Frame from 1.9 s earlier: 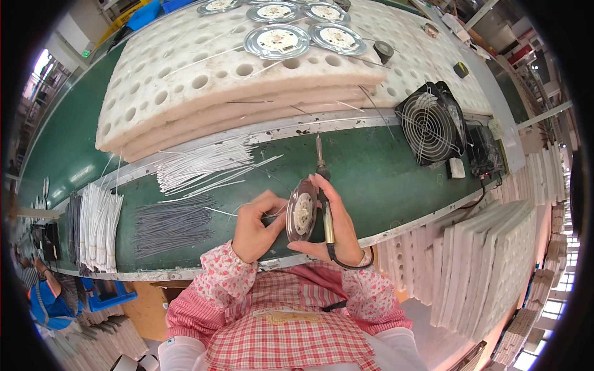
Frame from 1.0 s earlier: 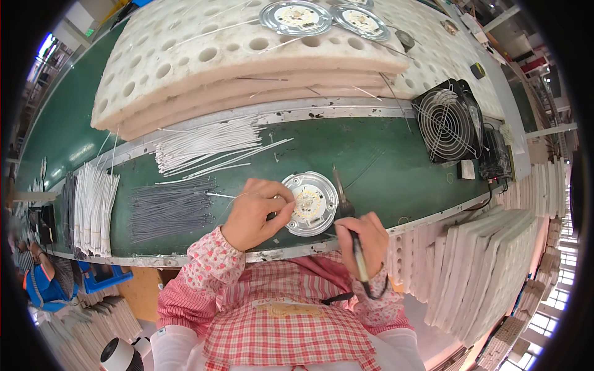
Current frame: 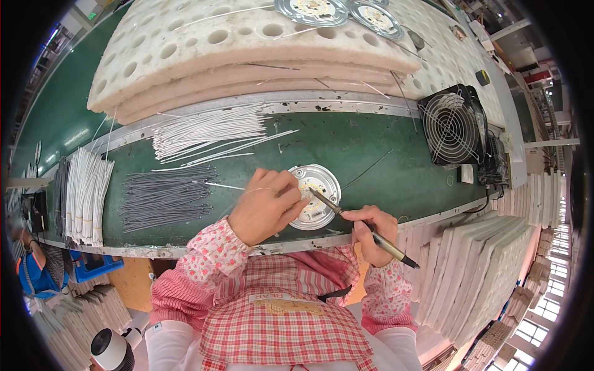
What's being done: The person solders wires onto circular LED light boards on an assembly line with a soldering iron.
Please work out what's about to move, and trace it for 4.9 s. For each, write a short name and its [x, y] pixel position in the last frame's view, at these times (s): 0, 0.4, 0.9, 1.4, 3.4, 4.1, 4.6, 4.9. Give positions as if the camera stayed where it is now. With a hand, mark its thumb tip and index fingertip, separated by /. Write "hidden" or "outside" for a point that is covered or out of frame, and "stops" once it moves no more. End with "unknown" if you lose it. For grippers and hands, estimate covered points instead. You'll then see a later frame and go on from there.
soldering iron: [364, 227] [361, 228] [338, 190] [366, 192] [485, 219] [495, 200] [493, 192] hidden
round silver LED board: [311, 197] [311, 197] [307, 197] [308, 148] outside stops
left hand: [298, 206]/[298, 202] [278, 213]/[306, 190] [282, 210]/[306, 188] [300, 138]/[296, 117] [198, 189]/[201, 200] [225, 224]/[219, 242] [227, 228]/[224, 235] [256, 222]/[247, 228]
right hand: [355, 224]/[346, 216] [357, 225]/[348, 215] [294, 225]/[336, 178] [302, 225]/[361, 183] [484, 218]/[483, 212] [493, 189]/[500, 192] [493, 185]/[499, 188] [492, 193]/[497, 190]

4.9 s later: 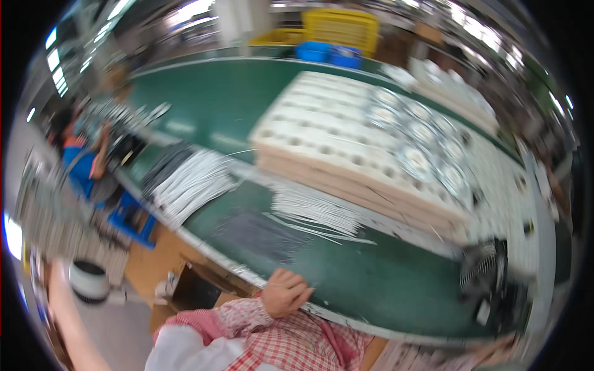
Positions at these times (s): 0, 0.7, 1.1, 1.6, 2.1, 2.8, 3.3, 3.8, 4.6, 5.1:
soldering iron: hidden hidden hidden [379, 305] [377, 305] hidden hidden hidden [383, 323] [382, 296]
round silver LED board: hidden [153, 119] [153, 119] [153, 119] [153, 119] [153, 119] [153, 119] [163, 118] [174, 101] [303, 287]
left hand: [309, 291]/[301, 292] [150, 308]/[194, 343] outside [219, 201]/[212, 188] [218, 192]/[200, 168] [162, 130]/[161, 133] [163, 134]/[160, 127] [169, 124]/[166, 124] [175, 104]/[168, 95] [307, 289]/[303, 268]

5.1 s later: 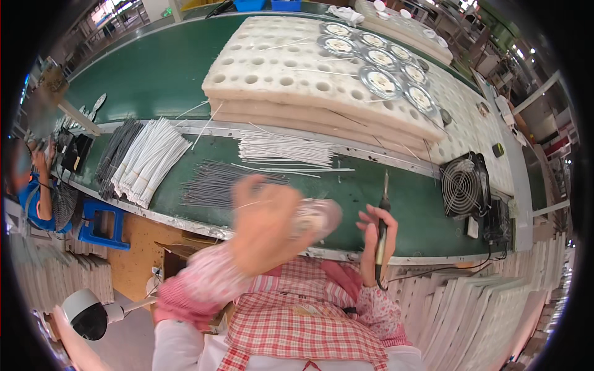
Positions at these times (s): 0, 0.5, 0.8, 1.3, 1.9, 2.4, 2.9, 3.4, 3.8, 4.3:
soldering iron: [382, 223] [383, 229] [373, 231] [364, 215] [370, 209] [367, 210] [367, 211] [369, 214] [366, 214] [365, 212]
round silver LED board: [312, 220] [354, 220] [354, 224] [353, 217] [360, 211] [356, 214] [354, 215] [347, 222] [343, 223] [345, 218]
gray lead wire: hidden hidden hidden [266, 173] [324, 210] [324, 214] [324, 217] [318, 222] [316, 216] hidden
thin solder wire: [258, 203] [312, 229] [285, 210] [240, 178] [293, 197] [290, 200] [288, 210] [287, 204] [285, 201] [295, 202]
left hand: [307, 228]/[298, 205] [343, 239]/[345, 234] [319, 239]/[312, 238] [270, 187]/[269, 181] [343, 217]/[343, 211] [340, 221]/[341, 215] [339, 221]/[342, 214] [327, 227]/[334, 219] [328, 225]/[331, 217] [345, 220]/[334, 212]
right hand: [375, 224]/[378, 211] [365, 241]/[372, 221] [359, 241]/[363, 236] [338, 246]/[355, 208] [373, 239]/[360, 201] [367, 245]/[356, 202] [358, 248]/[356, 204] [323, 261]/[358, 209] [322, 255]/[353, 208] [324, 239]/[366, 198]

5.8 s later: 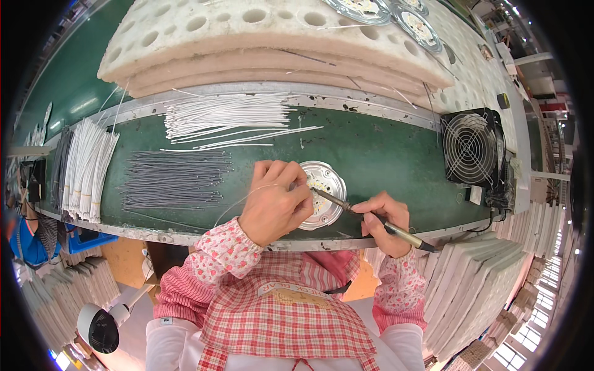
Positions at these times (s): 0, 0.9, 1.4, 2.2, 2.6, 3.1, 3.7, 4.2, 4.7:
soldering iron: [369, 218] [339, 188] [360, 222] [384, 213] [381, 195] [358, 203] [356, 173] [344, 172] [367, 231]
round silver LED board: [314, 195] [311, 194] [335, 218] [348, 190] [348, 174] [342, 191] [320, 190] stops
white lead wire: [278, 134] [278, 134] [281, 128] [284, 119] [244, 191] [317, 194] [264, 197] [223, 200] [216, 202]
thin solder wire: [258, 188] [255, 213] hidden hidden [282, 163] [271, 174] [255, 167] [249, 164] [259, 171]
left hand: [306, 199]/[301, 199] [280, 209]/[308, 191] [313, 128]/[314, 122] [302, 116]/[299, 110] [335, 181]/[336, 176] [327, 193]/[333, 183] [305, 185]/[305, 178] [311, 159]/[295, 148] [302, 189]/[299, 187]
right hand: [365, 215]/[357, 208] [302, 223]/[334, 178] [326, 249]/[356, 213] [366, 216]/[374, 199] [361, 194]/[375, 178] [318, 224]/[348, 196] [300, 221]/[350, 156] [295, 205]/[347, 157] [361, 224]/[359, 215]

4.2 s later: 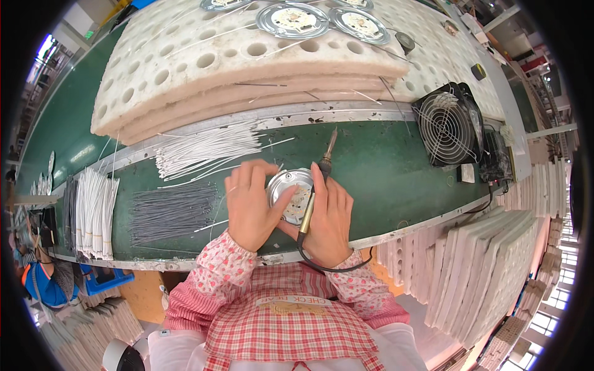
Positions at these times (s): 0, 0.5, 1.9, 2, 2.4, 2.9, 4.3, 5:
soldering iron: [320, 182] [350, 233] [354, 224] [359, 226] [325, 192] [342, 201] [358, 244] [364, 221]
round silver LED board: [296, 197] [298, 200] [298, 200] [298, 200] [298, 200] [306, 204] [302, 196] [183, 35]
gray lead wire: hidden [301, 139] [301, 139] [301, 139] [302, 137] [335, 144] [334, 136] [264, 61]
thin solder wire: [230, 190] [242, 195] [247, 221] [247, 223] [248, 218] hidden hidden hidden
left hand: [285, 176]/[269, 169] [284, 205]/[281, 203] [272, 216]/[294, 195] [272, 218]/[292, 193] [276, 216]/[294, 194] [302, 204]/[307, 189] [300, 194]/[304, 178] [158, 38]/[166, 21]
right hand: [282, 221]/[318, 167] [344, 227]/[339, 219] [352, 217]/[341, 213] [356, 218]/[344, 212] [293, 227]/[319, 180] [298, 239]/[336, 191] [353, 246]/[348, 233] [361, 215]/[363, 201]

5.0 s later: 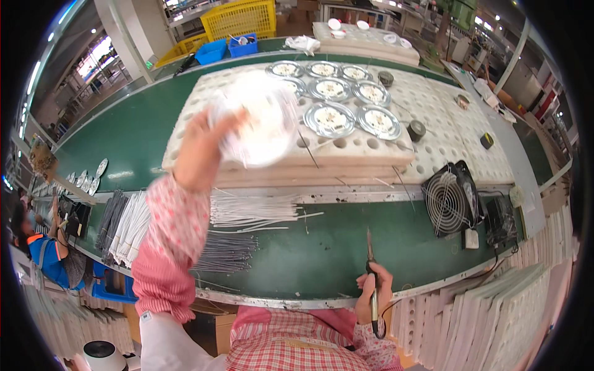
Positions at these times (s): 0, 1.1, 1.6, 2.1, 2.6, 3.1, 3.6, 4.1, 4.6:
soldering iron: [373, 281] [379, 261] [377, 269] [376, 277] [385, 280] [395, 263] [382, 290] [324, 247] [408, 255]
round silver LED board: [253, 119] [280, 117] stops
round silver LED board: [101, 168] [101, 168] [101, 168] [102, 169] [131, 155] [117, 168] [141, 183] [230, 227] [376, 254]
round silver LED board: [94, 185] [94, 185] [94, 185] [92, 192] [125, 164] [135, 174] [153, 192] [200, 230] [317, 254]
thin solder wire: hidden hidden hidden hidden hidden hidden hidden [176, 279] [303, 289]
left hand: [243, 122]/[246, 107] [139, 158]/[138, 164] [106, 187]/[101, 184] [108, 183]/[108, 176] [119, 170]/[118, 170] [112, 171]/[112, 171] [111, 169]/[110, 172] [210, 255]/[216, 232] [341, 293]/[342, 278]
right hand: [371, 276]/[373, 265] [380, 267]/[383, 259] [383, 270]/[394, 259] [377, 270]/[391, 258] [377, 266]/[390, 255] [389, 269]/[400, 259] [385, 273]/[394, 262] [310, 250]/[329, 224] [396, 260]/[404, 242]

